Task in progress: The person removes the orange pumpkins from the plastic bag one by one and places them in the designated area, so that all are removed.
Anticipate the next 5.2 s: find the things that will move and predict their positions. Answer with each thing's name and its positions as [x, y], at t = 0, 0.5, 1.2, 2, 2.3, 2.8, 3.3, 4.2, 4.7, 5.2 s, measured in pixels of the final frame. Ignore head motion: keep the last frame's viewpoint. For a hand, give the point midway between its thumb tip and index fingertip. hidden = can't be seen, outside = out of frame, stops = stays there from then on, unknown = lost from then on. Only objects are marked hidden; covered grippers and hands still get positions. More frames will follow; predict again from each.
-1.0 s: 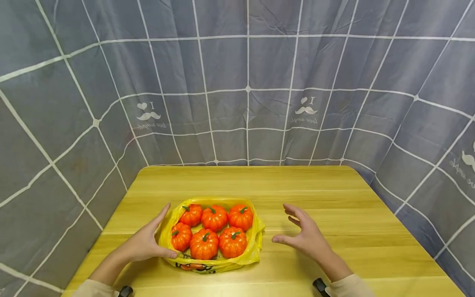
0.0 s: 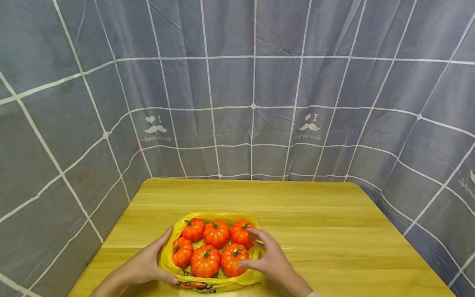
orange pumpkin: [234, 260] [234, 260] [234, 260] [258, 236] [282, 225] [324, 224] [340, 226] stops
right hand: [240, 247] [232, 253] [229, 261] [255, 237] [281, 225] [325, 223] [341, 223] [326, 209] [289, 215] [260, 221]

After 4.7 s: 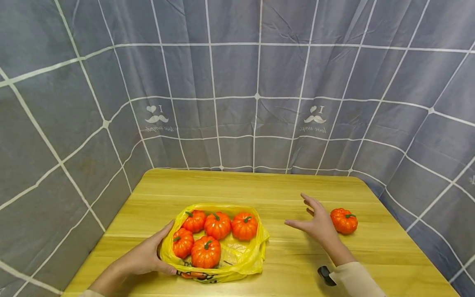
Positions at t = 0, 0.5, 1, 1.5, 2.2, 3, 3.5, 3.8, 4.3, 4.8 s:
orange pumpkin: [244, 226] [244, 226] [244, 226] [244, 226] [246, 222] [274, 214] [310, 220] [318, 220] stops
right hand: [291, 208] [262, 214] [248, 221] [242, 225] [244, 222] [273, 213] [307, 219] [316, 220] [318, 217] [311, 210]

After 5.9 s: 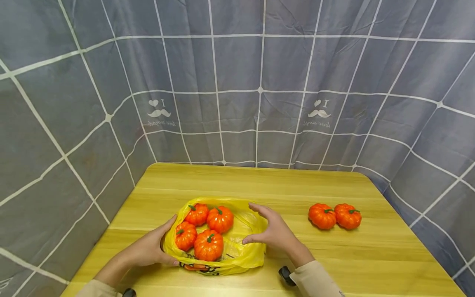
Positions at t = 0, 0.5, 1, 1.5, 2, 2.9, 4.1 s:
orange pumpkin: [209, 246] [209, 246] [208, 245] [209, 246] [221, 233] [287, 214] [294, 214]
right hand: [243, 222] [212, 243] [207, 247] [206, 247] [220, 233] [287, 216] [292, 210]

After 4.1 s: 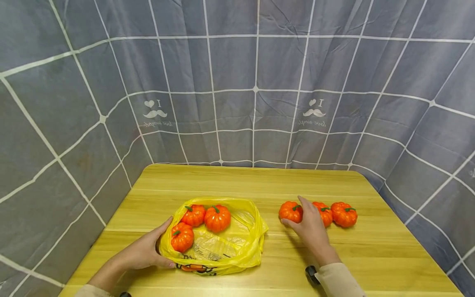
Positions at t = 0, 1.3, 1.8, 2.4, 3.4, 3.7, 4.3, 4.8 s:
orange pumpkin: [217, 219] [217, 219] [217, 219] [216, 217] [217, 218] [219, 219] [243, 219] [275, 226]
right hand: [289, 209] [235, 216] [219, 219] [214, 218] [215, 220] [216, 220] [241, 220] [274, 227]

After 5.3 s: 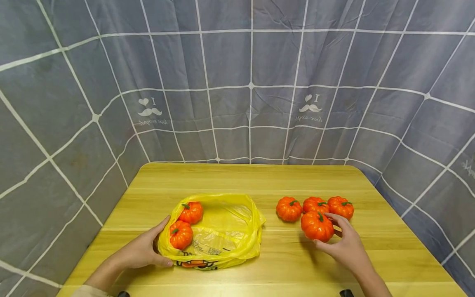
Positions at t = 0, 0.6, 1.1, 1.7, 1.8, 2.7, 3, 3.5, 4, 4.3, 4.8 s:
orange pumpkin: [317, 226] [348, 234] stops
right hand: [316, 228] [349, 236] [353, 235] [344, 219] [340, 217] [276, 218] [260, 219] [238, 220] [215, 225] [202, 228] [189, 232]

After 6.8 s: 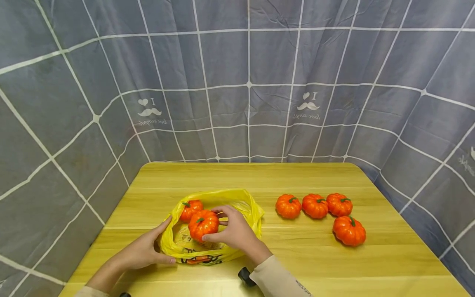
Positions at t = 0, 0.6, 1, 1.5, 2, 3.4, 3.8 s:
orange pumpkin: [203, 225] [250, 220] [281, 223] [313, 229] [316, 230] stops
right hand: [203, 225] [252, 220] [283, 223] [314, 230] [316, 232] [228, 218] [209, 218]

